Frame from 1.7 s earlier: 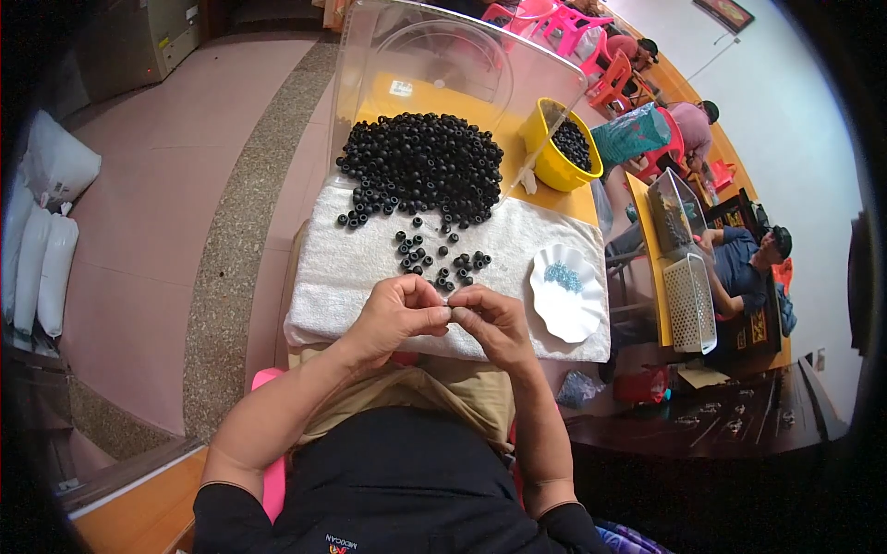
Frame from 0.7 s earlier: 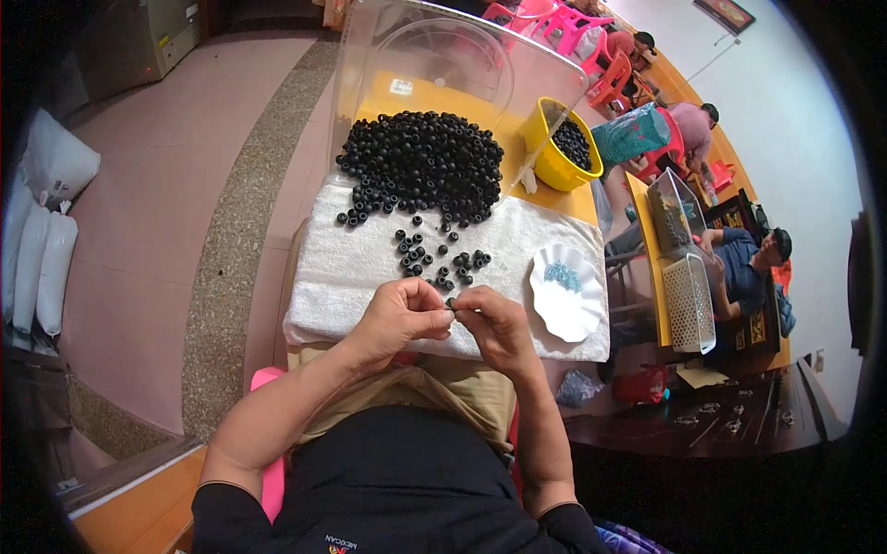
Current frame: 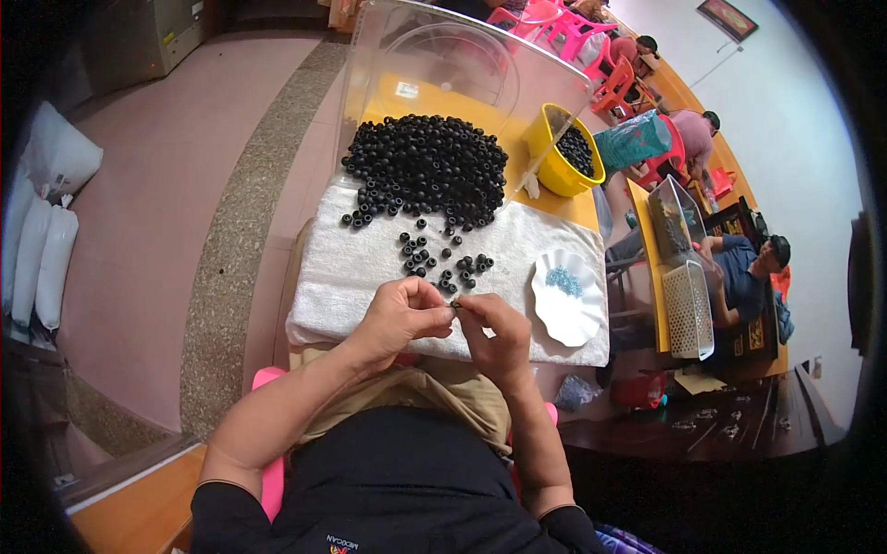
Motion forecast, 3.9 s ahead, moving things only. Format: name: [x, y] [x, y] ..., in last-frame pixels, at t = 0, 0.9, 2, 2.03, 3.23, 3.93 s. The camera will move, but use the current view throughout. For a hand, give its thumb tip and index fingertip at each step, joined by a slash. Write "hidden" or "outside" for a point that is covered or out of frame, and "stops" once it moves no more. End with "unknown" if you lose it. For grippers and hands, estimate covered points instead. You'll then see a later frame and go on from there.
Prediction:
black bead: [455, 306] [455, 309] [454, 307] [454, 307] [482, 308] hidden
left hand: [449, 311]/[441, 305] [454, 319]/[446, 313] [448, 309]/[437, 303] [449, 310]/[438, 303] [454, 316]/[447, 313] [452, 330]/[445, 322]
right hand: [465, 313]/[463, 302] [464, 320]/[458, 313] [455, 325]/[464, 291] [453, 324]/[464, 290] [480, 314]/[487, 296] [597, 175]/[609, 166]

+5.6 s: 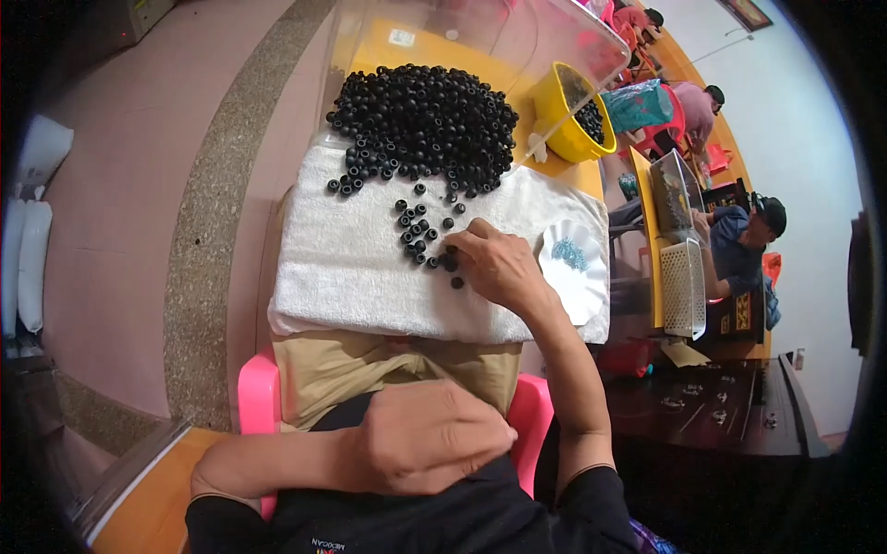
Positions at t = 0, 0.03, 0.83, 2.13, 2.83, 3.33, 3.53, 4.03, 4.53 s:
black bead: [452, 249] [452, 248] [452, 326] [454, 331] hidden hidden hidden [460, 323] [462, 330]
left hand: [498, 446]/[510, 437] [495, 438]/[506, 429] [450, 332]/[447, 312] [444, 330]/[441, 317] [436, 320]/[433, 314] [444, 333]/[440, 324] [447, 335]/[442, 325] [450, 331]/[447, 321] [454, 338]/[452, 326]
right hand: [466, 259]/[451, 240] [465, 258]/[453, 240] [457, 335]/[453, 315] [450, 342]/[465, 321] [557, 293]/[560, 284] [524, 252]/[522, 243] [514, 248]/[511, 242] [471, 322]/[467, 312] [466, 335]/[463, 325]

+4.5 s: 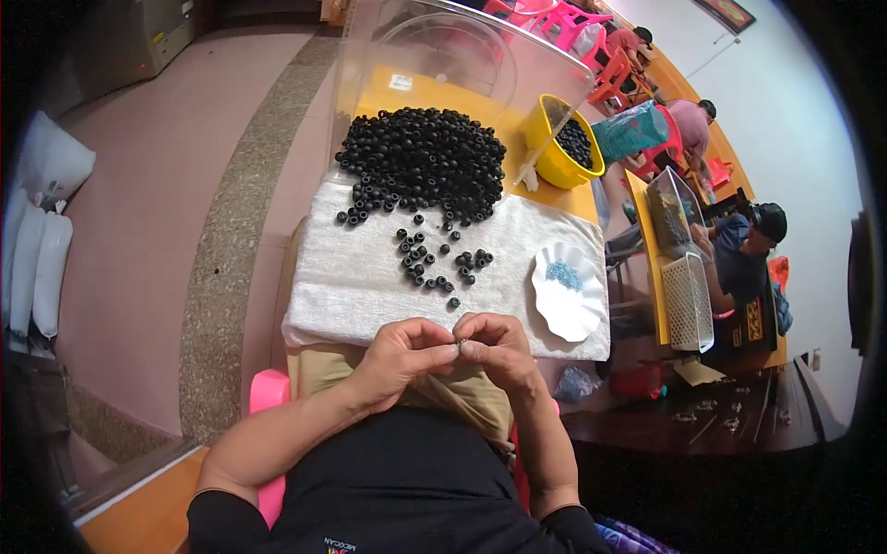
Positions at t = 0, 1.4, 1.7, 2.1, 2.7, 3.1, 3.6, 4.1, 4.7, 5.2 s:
right hand: [462, 349]/[460, 340] [434, 279]/[436, 264] [418, 275]/[422, 257] [430, 254]/[422, 244] [455, 258]/[445, 250] [455, 308]/[455, 285] [456, 299]/[455, 279] [458, 299]/[458, 285] [447, 293]/[448, 277] [446, 294]/[446, 281]

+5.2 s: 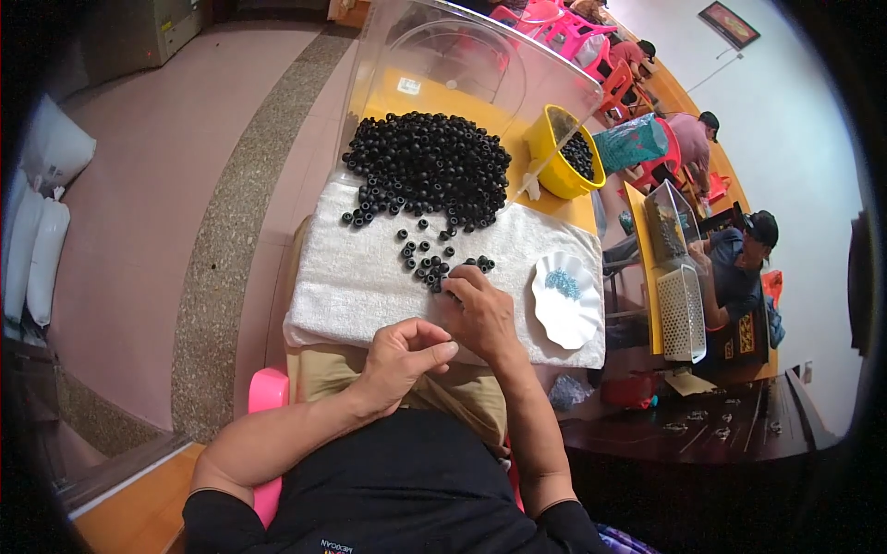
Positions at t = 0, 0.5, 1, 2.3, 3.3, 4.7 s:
right hand: [447, 299]/[448, 286] [431, 286]/[432, 281] [488, 270]/[486, 259] [484, 269]/[483, 254] [481, 235]/[474, 214] [457, 239]/[455, 234]

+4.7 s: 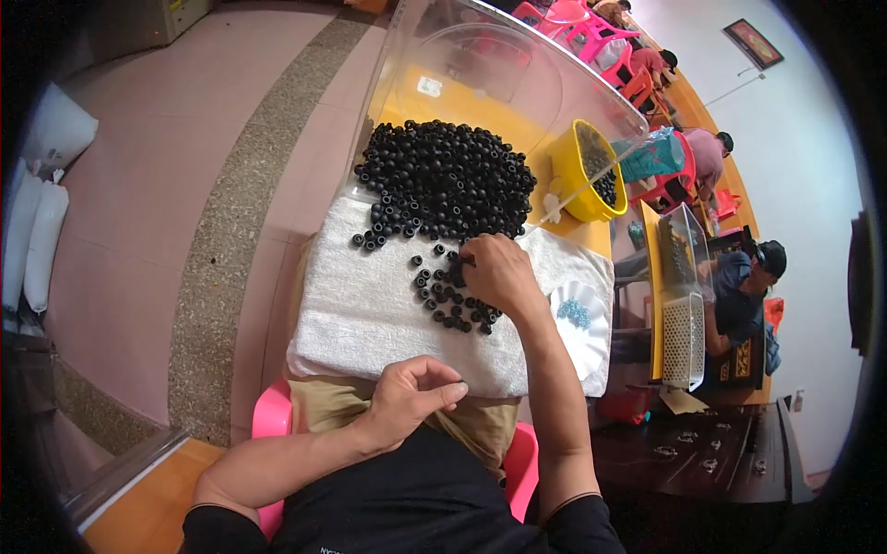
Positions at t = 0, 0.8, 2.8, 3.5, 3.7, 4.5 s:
black bead: hidden [481, 265] [468, 387] stops
right hand: [473, 264]/[470, 258] [483, 271]/[478, 258] [474, 396]/[477, 389] stops

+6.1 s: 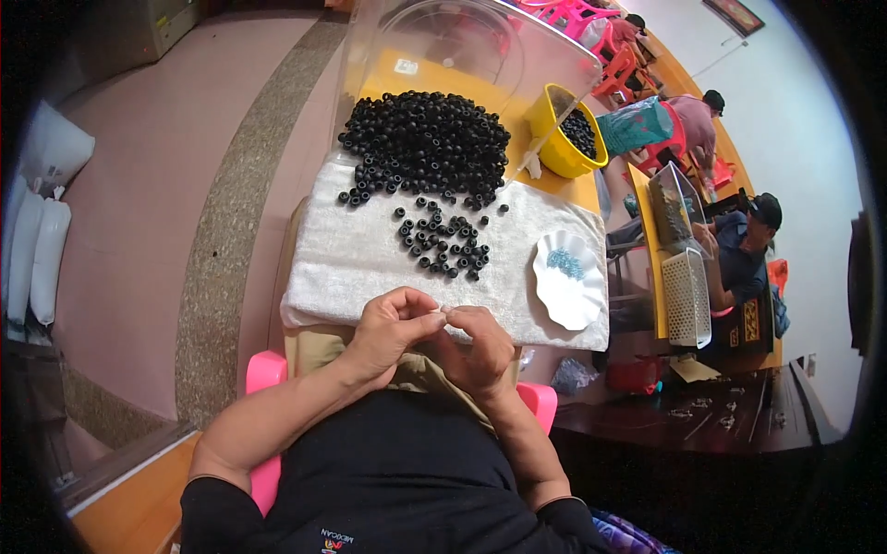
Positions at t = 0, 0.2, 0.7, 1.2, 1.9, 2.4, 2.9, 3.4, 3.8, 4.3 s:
black bead: hidden hidden hidden [489, 310] [615, 150] hidden hidden hidden hidden hidden
black bead: hidden hidden hidden hidden hidden hidden hidden hidden [455, 204] [445, 285]
left hand: [437, 318]/[433, 307] [437, 317]/[434, 306] [438, 324]/[436, 317] [444, 330]/[443, 323] [441, 337]/[440, 328] [441, 335]/[442, 329] [443, 334]/[442, 328] [447, 335]/[446, 328] [444, 335]/[443, 329] [427, 299]/[430, 293]
right hand: [439, 328]/[452, 310] [437, 328]/[450, 313] [439, 335]/[453, 319] [483, 315]/[490, 299] [609, 151]/[617, 143] [567, 188]/[568, 182] [473, 213]/[474, 204] [457, 209]/[455, 200] [448, 207]/[451, 196] [446, 295]/[449, 274]

